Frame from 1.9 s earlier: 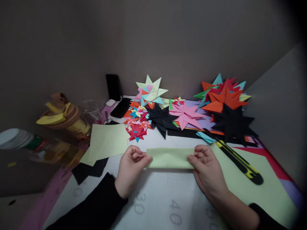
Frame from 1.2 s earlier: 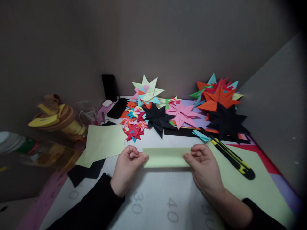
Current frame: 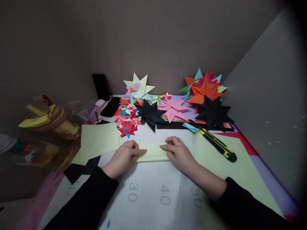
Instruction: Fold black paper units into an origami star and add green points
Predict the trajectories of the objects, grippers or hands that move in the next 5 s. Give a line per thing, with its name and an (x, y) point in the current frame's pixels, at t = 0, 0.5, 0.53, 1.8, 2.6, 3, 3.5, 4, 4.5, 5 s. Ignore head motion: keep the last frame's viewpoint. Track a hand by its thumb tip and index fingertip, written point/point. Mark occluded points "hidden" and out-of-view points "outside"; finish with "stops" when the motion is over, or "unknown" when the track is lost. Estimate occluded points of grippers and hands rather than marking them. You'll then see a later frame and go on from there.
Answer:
light green folded paper: (153, 153) (153, 149) (153, 149) (150, 146) (149, 149) (151, 154) (148, 152) stops
left hand: (141, 153)/(146, 154) (143, 153)/(148, 153) (143, 153)/(149, 154) (133, 140)/(139, 134) (140, 146)/(136, 135) (141, 164)/(151, 163) (145, 179)/(153, 177) (143, 176)/(155, 169) (148, 176)/(155, 172) (145, 176)/(156, 171)
right hand: (170, 150)/(159, 148) (144, 184)/(141, 162) (142, 184)/(139, 163) (168, 151)/(162, 155) (159, 160)/(152, 160) (172, 162)/(157, 165) (160, 157)/(160, 160) (157, 151)/(158, 153) stops

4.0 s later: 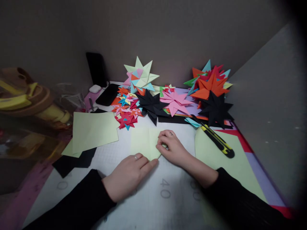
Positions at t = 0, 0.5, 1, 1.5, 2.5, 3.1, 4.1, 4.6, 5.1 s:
left hand: (143, 170)/(156, 163) (149, 171)/(156, 166) (145, 170)/(157, 165) (145, 172)/(157, 167) (122, 146)/(133, 132) (135, 164)/(143, 166) (142, 150)/(141, 154) stops
right hand: (158, 145)/(159, 147) (159, 144)/(159, 147) (159, 144)/(159, 147) (159, 144)/(158, 144) (161, 161)/(153, 156) (157, 160)/(150, 158) (165, 170)/(155, 171) (164, 171)/(152, 169) (164, 171)/(152, 170)

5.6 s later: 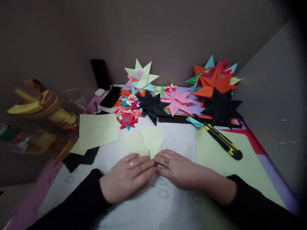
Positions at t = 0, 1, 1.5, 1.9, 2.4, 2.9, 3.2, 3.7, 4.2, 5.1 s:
light green folded paper: (145, 142) (145, 142) (147, 142) (147, 141) (148, 142) (147, 142) (147, 143) (147, 143) (148, 142) (152, 147)
left hand: (146, 177)/(153, 170) (139, 159)/(141, 152) (139, 149)/(139, 146) (139, 149)/(139, 147) (141, 149)/(139, 147) (142, 150)/(139, 147) (142, 150)/(139, 147) (138, 153)/(138, 143) (141, 155)/(143, 151) (144, 148)/(139, 139)
right hand: (159, 173)/(151, 171) (161, 172)/(149, 169) (161, 173)/(149, 170) (162, 174)/(149, 170) (159, 194)/(146, 173) (161, 193)/(146, 173) (160, 183)/(149, 168) (159, 183)/(148, 168) (160, 185)/(149, 170) (168, 158)/(176, 131)

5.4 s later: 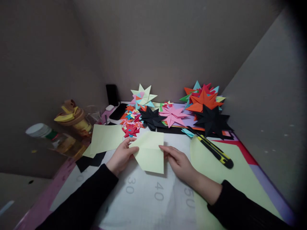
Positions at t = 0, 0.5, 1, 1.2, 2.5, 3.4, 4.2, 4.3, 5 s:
light green folded paper: (150, 151) (153, 160) (153, 145) (152, 147) (149, 147) stops
left hand: (142, 149)/(138, 141) (143, 151)/(140, 150) (144, 151)/(144, 138) (143, 155)/(147, 147) (146, 167)/(157, 162) (148, 170)/(148, 164) (152, 163)/(147, 169) (152, 163)/(147, 169) (151, 170)/(152, 169)
right hand: (168, 156)/(158, 148) (167, 158)/(156, 154) (166, 158)/(155, 152) (163, 161)/(153, 158) (156, 150)/(156, 151) (157, 154)/(156, 153) (155, 149)/(156, 150) stops

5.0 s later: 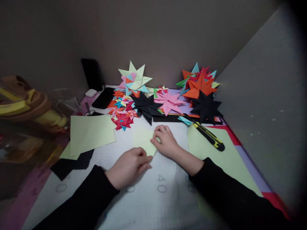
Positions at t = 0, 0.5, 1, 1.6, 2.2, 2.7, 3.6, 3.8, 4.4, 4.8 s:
left hand: (151, 164)/(152, 163) (151, 165)/(154, 156) (146, 160)/(152, 157) (145, 162)/(152, 163) (137, 168)/(150, 170) (147, 185)/(152, 164) (133, 148)/(141, 144) (132, 143)/(135, 133) (137, 149)/(141, 149) (141, 162)/(142, 161)
right hand: (152, 139)/(153, 140) (152, 139)/(153, 140) (152, 137)/(152, 135) (160, 155)/(149, 153) (159, 155)/(150, 152) (161, 158)/(150, 154) (162, 158)/(151, 154) (163, 157)/(151, 154) (162, 155)/(151, 153) (158, 165)/(150, 163)

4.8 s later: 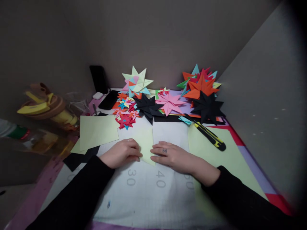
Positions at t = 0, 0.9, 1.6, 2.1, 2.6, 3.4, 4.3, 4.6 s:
left hand: (141, 158)/(143, 157) (149, 145)/(144, 145) (148, 143)/(144, 143) (145, 142)/(139, 138) (125, 129)/(127, 124) (141, 153)/(135, 136) (141, 150)/(144, 142) (142, 142)/(142, 144)
right hand: (157, 161)/(150, 159) (160, 161)/(151, 164) (158, 165)/(152, 165) (163, 169)/(157, 175) (165, 171)/(154, 173) (166, 173)/(157, 175) (155, 155)/(149, 154) (159, 152)/(152, 143)

